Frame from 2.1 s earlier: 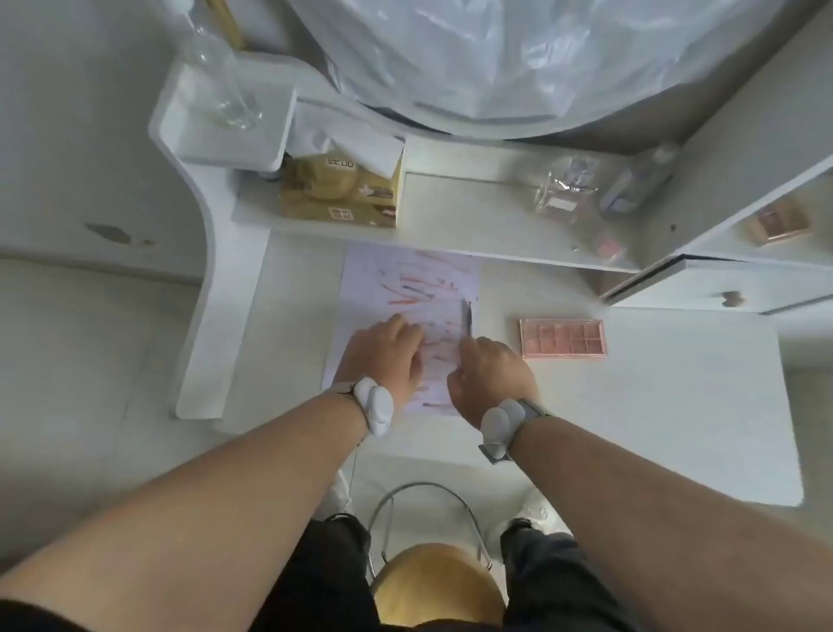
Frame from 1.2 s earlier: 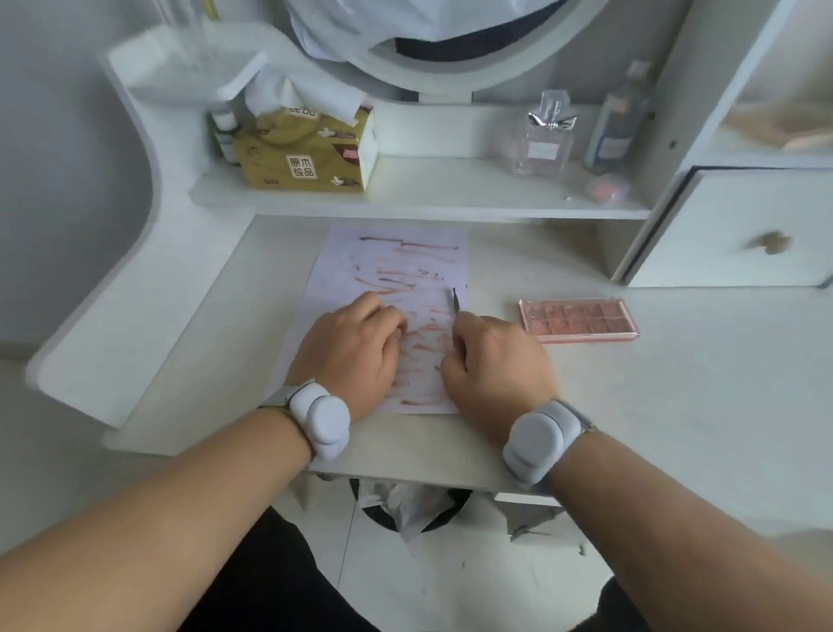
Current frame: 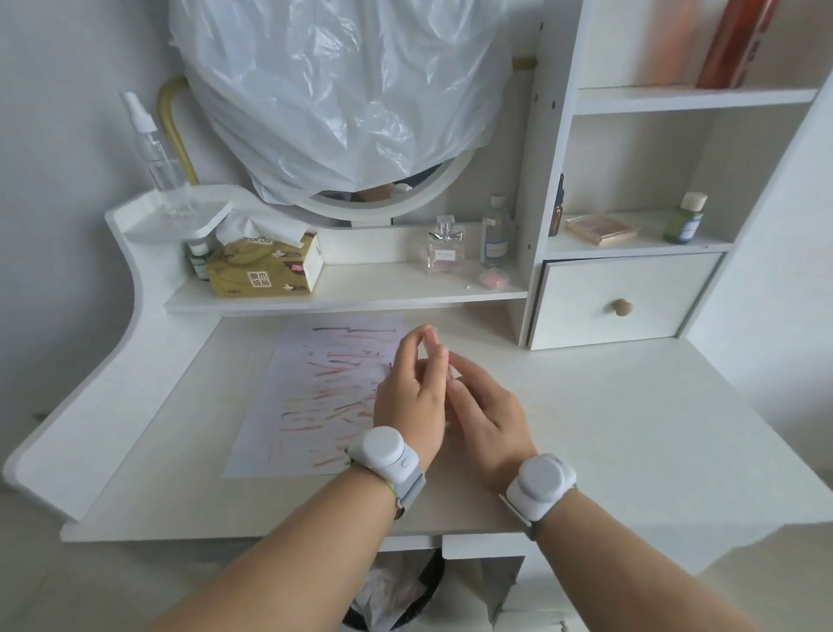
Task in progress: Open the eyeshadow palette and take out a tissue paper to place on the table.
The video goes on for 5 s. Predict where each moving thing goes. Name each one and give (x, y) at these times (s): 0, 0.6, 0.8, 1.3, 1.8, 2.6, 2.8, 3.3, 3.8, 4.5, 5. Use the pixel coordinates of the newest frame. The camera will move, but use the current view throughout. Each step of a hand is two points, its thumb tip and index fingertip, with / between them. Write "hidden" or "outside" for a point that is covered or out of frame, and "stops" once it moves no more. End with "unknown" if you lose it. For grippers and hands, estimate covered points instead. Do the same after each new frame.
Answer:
pink eyeshadow palette with clear lid: (439, 366) (455, 377) (455, 373) (458, 364) (438, 362) (441, 400) (463, 402) (483, 405) stops
white tissue sheet: (263, 228) (263, 228) (263, 228) (263, 228) (263, 228) (263, 228) (263, 228) (263, 228) (263, 228) (263, 228) (284, 221)
left hand: (441, 345)/(440, 328) (465, 357)/(461, 336) (468, 381)/(466, 338) (459, 382)/(464, 337) (447, 382)/(444, 339) (428, 394)/(428, 348) (433, 398)/(427, 357) (377, 397)/(389, 368) (358, 424)/(368, 403) (360, 424)/(367, 405) (258, 239)/(282, 188)
right hand: (451, 379)/(436, 352) (470, 373)/(443, 351) (471, 395)/(442, 351) (449, 393)/(441, 350) (441, 385)/(420, 368) (483, 379)/(461, 361) (510, 367)/(484, 352) (504, 351)/(489, 332) (402, 424)/(409, 413) (414, 422)/(416, 425) (414, 417)/(413, 419)

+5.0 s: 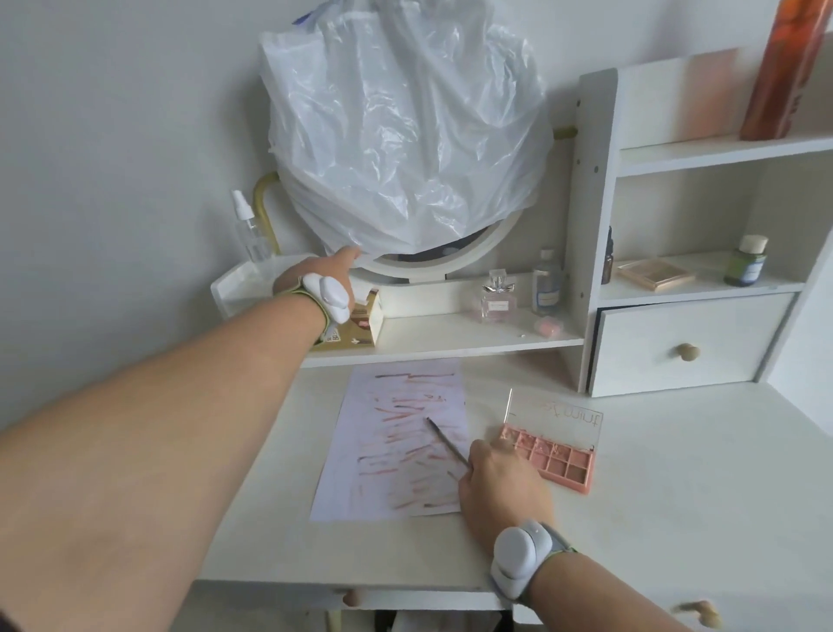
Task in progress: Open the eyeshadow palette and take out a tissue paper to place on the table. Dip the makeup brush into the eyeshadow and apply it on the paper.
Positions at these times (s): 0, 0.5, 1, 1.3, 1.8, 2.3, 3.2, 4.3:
thin makeup brush: (462, 456) (459, 458) (455, 460) (456, 460) (453, 459) (458, 458) (560, 442) (626, 431)
white tissue sheet: (351, 281) (345, 264) (349, 258) (330, 404) (284, 481) stops
left hand: (332, 300)/(352, 255) (324, 250)/(325, 259) (352, 275)/(347, 268) (316, 445)/(304, 444) (360, 471)/(360, 433) (421, 429)/(431, 432) (501, 443)/(504, 442) (521, 470)/(512, 429)
right hand: (477, 465)/(476, 467) (473, 463)/(474, 469) (477, 463)/(479, 475) (478, 461)/(481, 474) (481, 461)/(483, 474) (484, 462)/(483, 467) (519, 421)/(514, 429) (600, 437)/(586, 437)

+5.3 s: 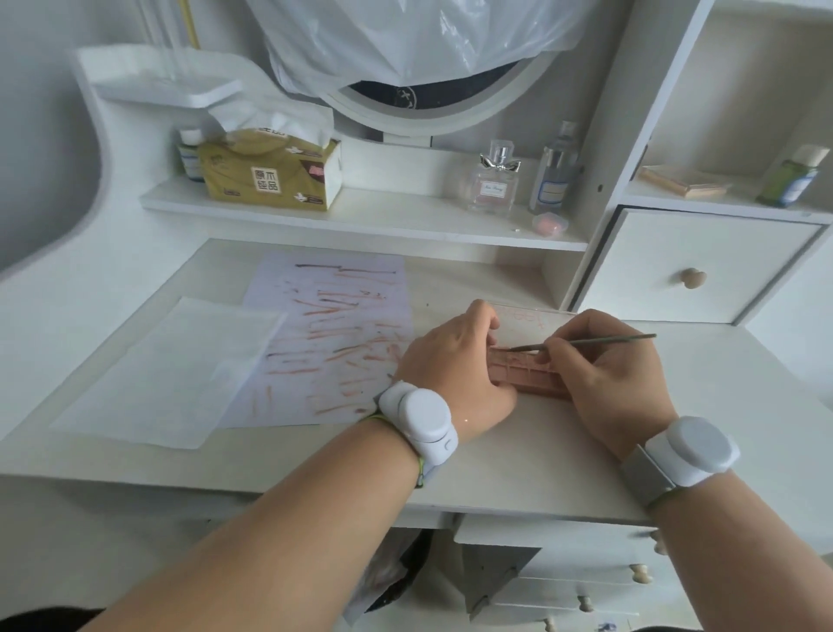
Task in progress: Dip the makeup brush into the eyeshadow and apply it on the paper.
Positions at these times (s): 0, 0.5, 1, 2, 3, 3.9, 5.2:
thin makeup brush: (579, 343) (458, 358) (439, 368) (437, 370) (213, 349) (308, 333) (597, 355)
left hand: (504, 382)/(496, 332) (326, 353)/(361, 340) (317, 370)/(361, 354) (316, 370)/(362, 355) (134, 370)/(180, 328) (134, 366)/(181, 329) (516, 380)/(507, 332)
right hand: (553, 344)/(550, 350) (440, 368)/(424, 369) (418, 374)/(414, 380) (418, 374)/(409, 382) (191, 356)/(183, 370) (294, 326)/(303, 368) (574, 348)/(570, 360)

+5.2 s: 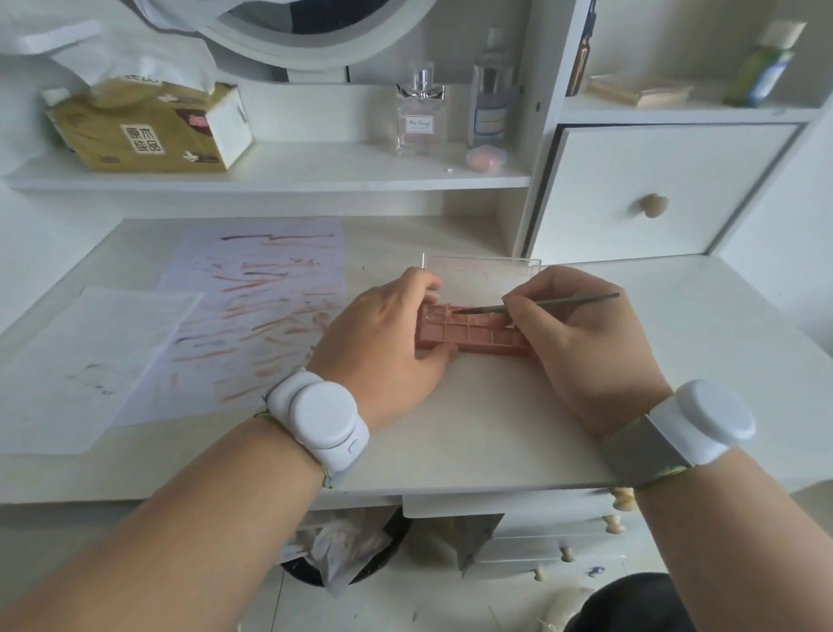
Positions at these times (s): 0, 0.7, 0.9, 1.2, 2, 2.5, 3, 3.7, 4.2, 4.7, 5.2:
thin makeup brush: (536, 304) (528, 304) (525, 305) (538, 294) (373, 331) (388, 329) (391, 335) (175, 273) (183, 280) (189, 283) (575, 293)
left hand: (451, 341)/(438, 288) (451, 343)/(435, 292) (447, 343)/(431, 294) (331, 325)/(357, 291) (264, 351)/(295, 345) (263, 351)/(295, 347) (264, 351)/(295, 346) outside/(42, 319) (23, 364)/(71, 340) (17, 367)/(67, 334) (128, 298)/(145, 265)
right hand: (513, 298)/(507, 313) (509, 299)/(503, 314) (507, 296)/(500, 313) (512, 290)/(495, 297) (349, 354)/(334, 361) (359, 347)/(353, 359) (354, 357)/(370, 368) (158, 302)/(135, 305) (175, 308)/(171, 317) (179, 309)/(174, 316) (536, 314)/(522, 308)

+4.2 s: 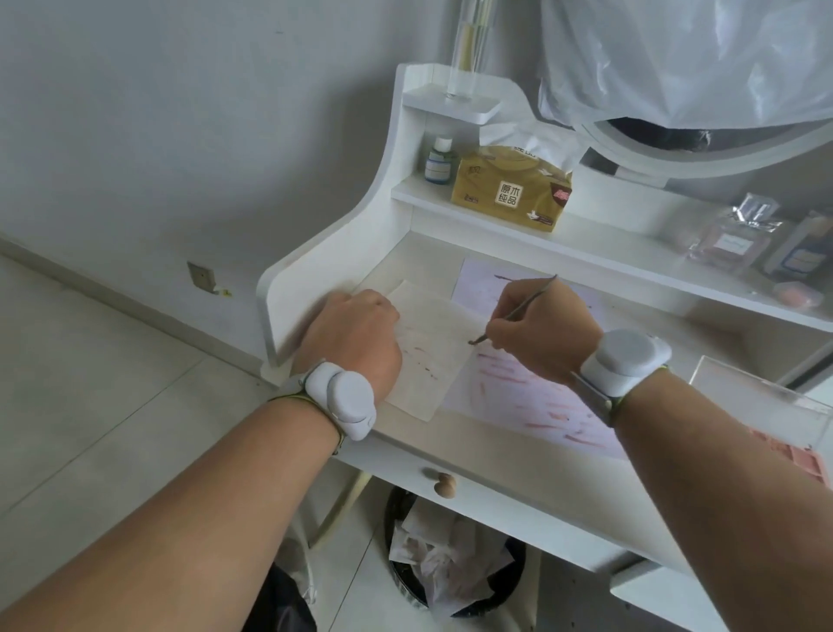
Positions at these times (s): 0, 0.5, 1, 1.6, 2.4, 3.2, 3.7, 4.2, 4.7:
pink eyeshadow palette with clear lid: (771, 443) (771, 443) (771, 443) (756, 447) (750, 447) (745, 446) (753, 447) stops
thin makeup brush: (515, 310) (529, 316) outside outside outside outside outside (582, 398) (583, 428)
left hand: (374, 327)/(393, 318) (370, 327)/(391, 312) (505, 316)/(520, 296) (735, 456)/(733, 396) (739, 452)/(735, 398) (740, 453)/(738, 400) (666, 384)/(692, 347) (476, 373)/(492, 379) (467, 372)/(490, 377)
right hand: (496, 328)/(494, 334) (509, 332)/(508, 337) outside (826, 445)/(821, 444) (826, 452)/(821, 453) (822, 447)/(814, 450) (830, 428)/(821, 424) (549, 406)/(547, 408) (545, 425)/(549, 434)

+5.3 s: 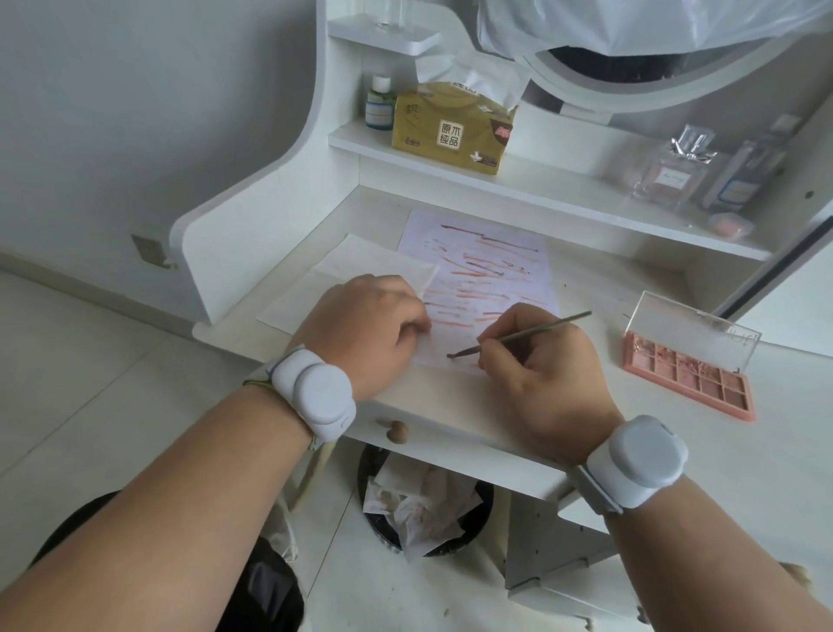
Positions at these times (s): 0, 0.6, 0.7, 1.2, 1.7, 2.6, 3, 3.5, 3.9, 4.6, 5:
thin makeup brush: (521, 335) (511, 326) (526, 319) (369, 243) (381, 261) outside outside (827, 372) (814, 373) stops
left hand: (407, 326)/(429, 330) (402, 322)/(426, 330) (401, 321)/(428, 324) (302, 280)/(327, 277) (308, 282)/(331, 282) (330, 272)/(365, 252) (695, 380)/(703, 328) (684, 387)/(681, 338) stops
right hand: (487, 345)/(482, 351) (479, 330)/(486, 349) (491, 320)/(497, 342) (346, 258)/(357, 275) (359, 282)/(370, 292) (812, 336)/(805, 351) (782, 365)/(775, 377) (783, 362)/(767, 371) (773, 361)/(752, 370) stops

